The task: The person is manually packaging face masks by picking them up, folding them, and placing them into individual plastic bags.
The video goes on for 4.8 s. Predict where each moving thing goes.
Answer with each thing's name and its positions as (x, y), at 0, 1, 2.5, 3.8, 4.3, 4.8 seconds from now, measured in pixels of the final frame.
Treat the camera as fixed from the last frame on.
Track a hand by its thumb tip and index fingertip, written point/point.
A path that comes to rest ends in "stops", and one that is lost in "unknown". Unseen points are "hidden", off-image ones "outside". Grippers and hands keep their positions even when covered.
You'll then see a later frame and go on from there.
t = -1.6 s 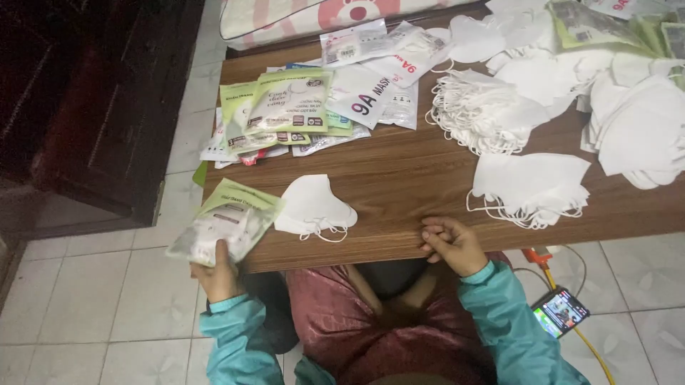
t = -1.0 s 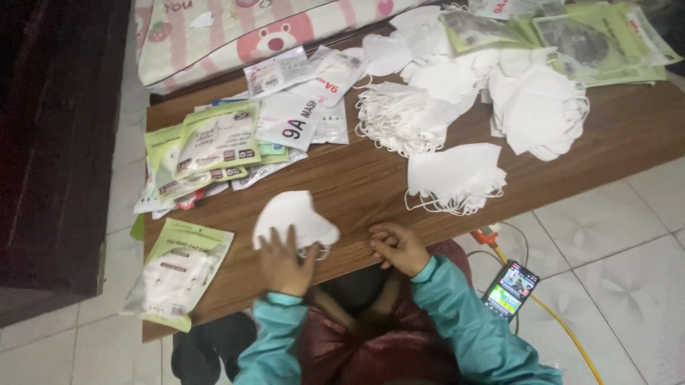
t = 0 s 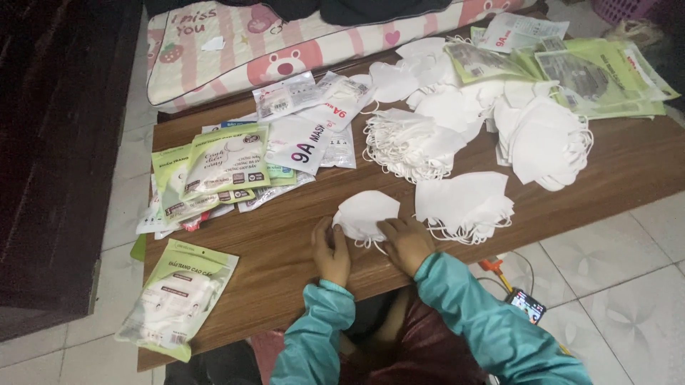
stack of white masks: (366, 216) (372, 215) (377, 210) (368, 202) (378, 210) (374, 215)
small bunch of white masks: (394, 81) (394, 81) (386, 65) (353, 75) (402, 100) (390, 200)
left hand: (336, 225)/(329, 218) (345, 195)/(333, 178) (349, 193)/(345, 183) (347, 189)/(348, 181) (345, 194)/(347, 185) (342, 209)/(340, 207)
right hand: (383, 242)/(376, 224) (436, 106)/(432, 97) (402, 71)/(411, 69) (351, 95)/(363, 84) (411, 84)/(418, 80) (425, 222)/(417, 205)

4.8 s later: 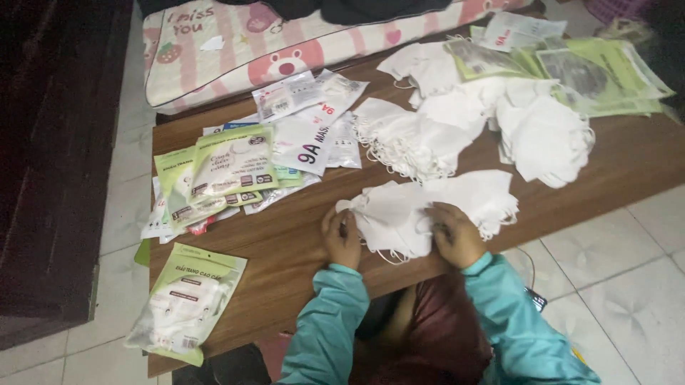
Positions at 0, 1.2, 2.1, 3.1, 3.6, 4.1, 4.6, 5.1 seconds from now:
stack of white masks: (383, 222) (379, 221) (379, 221) (346, 263) (347, 264) (351, 266) (353, 273) (349, 266)
small bunch of white masks: (401, 209) (386, 216) stops
folded white mask: hidden (402, 173) (486, 144) stops
left hand: (351, 217)/(348, 214) (340, 248)/(339, 241) (345, 249)/(345, 243) (334, 257)/(328, 249) (331, 260)/(322, 247) (323, 254)/(319, 251) (338, 260)/(337, 254) (332, 261)/(324, 250)
right hand: (435, 229)/(426, 212) (418, 186)/(419, 182) (407, 245)/(400, 223) (392, 232)/(387, 209) (424, 201)/(420, 193) (374, 258)/(372, 256) (391, 250)/(391, 234) (435, 207)/(431, 204)

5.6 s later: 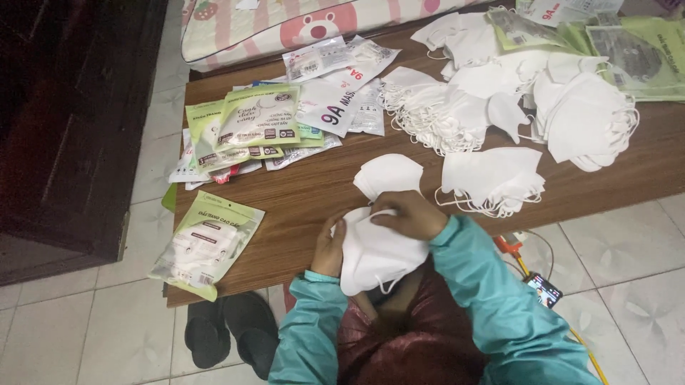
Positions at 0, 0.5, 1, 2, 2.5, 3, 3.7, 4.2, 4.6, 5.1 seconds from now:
stack of white masks: (375, 251) (374, 247) (369, 241) (369, 233) (366, 230) (368, 232) stops
small bunch of white masks: (389, 176) (388, 179) (388, 174) (417, 173) stops
left hand: (338, 217)/(345, 210) (354, 225)/(345, 208) (346, 225)/(336, 206) (348, 223)/(349, 213) (345, 217)/(343, 211) (347, 222)/(346, 208) (345, 218)/(346, 209) (345, 218)/(338, 204) (348, 221)/(348, 209) (342, 215)/(348, 209)
right hand: (373, 219)/(368, 211) (399, 178)/(408, 169) (401, 191)/(420, 168) (417, 199)/(419, 194) (371, 249)/(372, 242) (422, 212)/(420, 206) (407, 223)/(405, 214) (407, 219)/(406, 210) (428, 211)/(429, 201) (396, 242)/(391, 242)

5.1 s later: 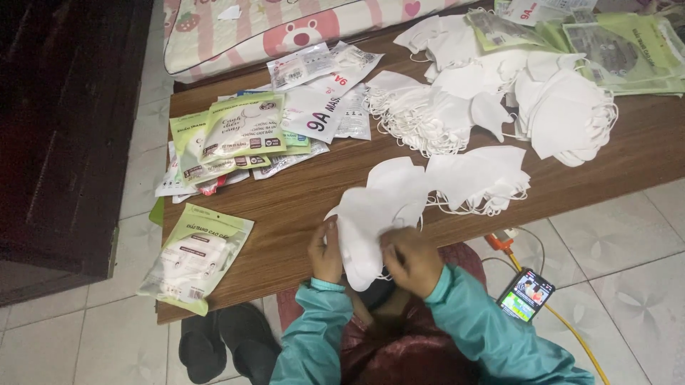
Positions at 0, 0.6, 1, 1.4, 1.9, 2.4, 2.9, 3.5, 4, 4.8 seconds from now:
stack of white masks: (360, 240) (358, 236) (358, 237) (358, 240) (359, 241) (356, 238) (357, 238) (353, 238) (353, 226) (354, 241)
small bunch of white masks: (398, 185) (398, 185) (398, 185) (398, 185) (398, 185) (390, 180) (379, 187) hidden hidden hidden
left hand: (330, 222)/(336, 216) (333, 227)/(331, 216) (333, 228)/(332, 217) (333, 229)/(332, 217) (330, 224)/(333, 216) (331, 228)/(325, 214) (331, 226)/(331, 217) (335, 228)/(326, 218) (349, 284)/(332, 226) (329, 308)/(320, 279)
right hand: (383, 247)/(379, 247) (401, 226)/(400, 207) (405, 215)/(408, 203) (404, 214)/(407, 205) (375, 240)/(380, 232) (388, 218)/(393, 197) (384, 207)/(387, 197) (401, 243)/(395, 203) (375, 237)/(393, 237) (371, 233)/(384, 196)

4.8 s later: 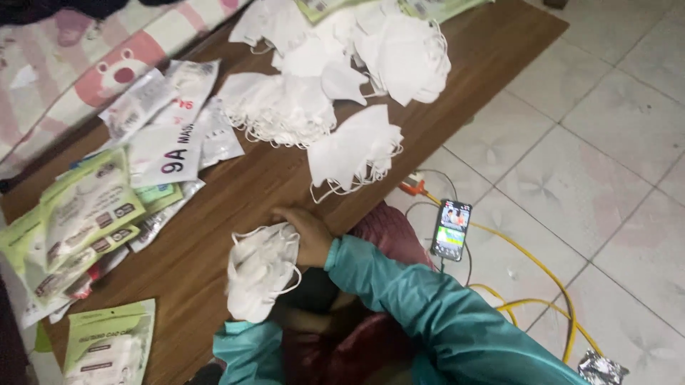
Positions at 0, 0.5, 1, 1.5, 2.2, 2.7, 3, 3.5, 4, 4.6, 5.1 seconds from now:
stack of white masks: (261, 269) (258, 278) (263, 278) (237, 271) (232, 260) (244, 258) stops
left hand: (266, 348)/(245, 324) (267, 295)/(252, 273) (267, 278)/(253, 252) (268, 274)/(248, 248) (263, 259)/(235, 246) (227, 254)/(239, 240) (230, 260)/(235, 245) stops
right hand: (274, 253)/(270, 210) (273, 265)/(266, 224) (278, 255)/(269, 221) (282, 252)/(263, 226) (275, 242)/(270, 230) (285, 237)/(278, 228) (288, 235)/(279, 228) (289, 235)/(280, 228) (287, 235)/(280, 228) (288, 243)/(278, 222) (288, 231)/(279, 224)

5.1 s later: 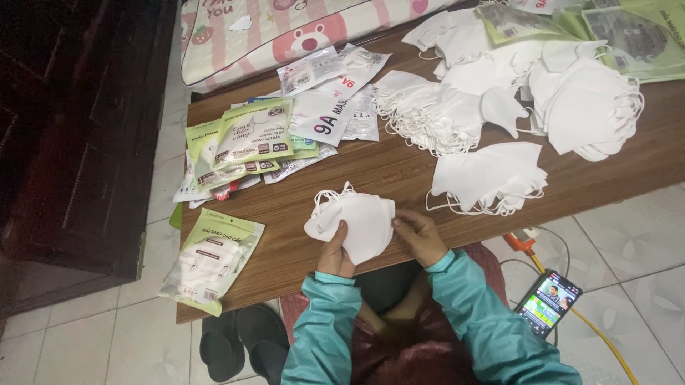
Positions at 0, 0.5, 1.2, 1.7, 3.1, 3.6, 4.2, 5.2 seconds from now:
left hand: (343, 215)/(349, 205) (345, 218)/(348, 207) (346, 217)/(347, 205) (347, 218)/(349, 206) (349, 218)/(349, 204) (351, 219)/(350, 206) (353, 219)/(350, 205) (349, 191)/(334, 193)
right hand: (394, 219)/(388, 209) (392, 222)/(389, 208) (390, 226)/(391, 200) (391, 220)/(391, 193) (393, 221)/(390, 207) (394, 221)/(389, 208) (396, 219)/(395, 199) (407, 211)/(408, 190)

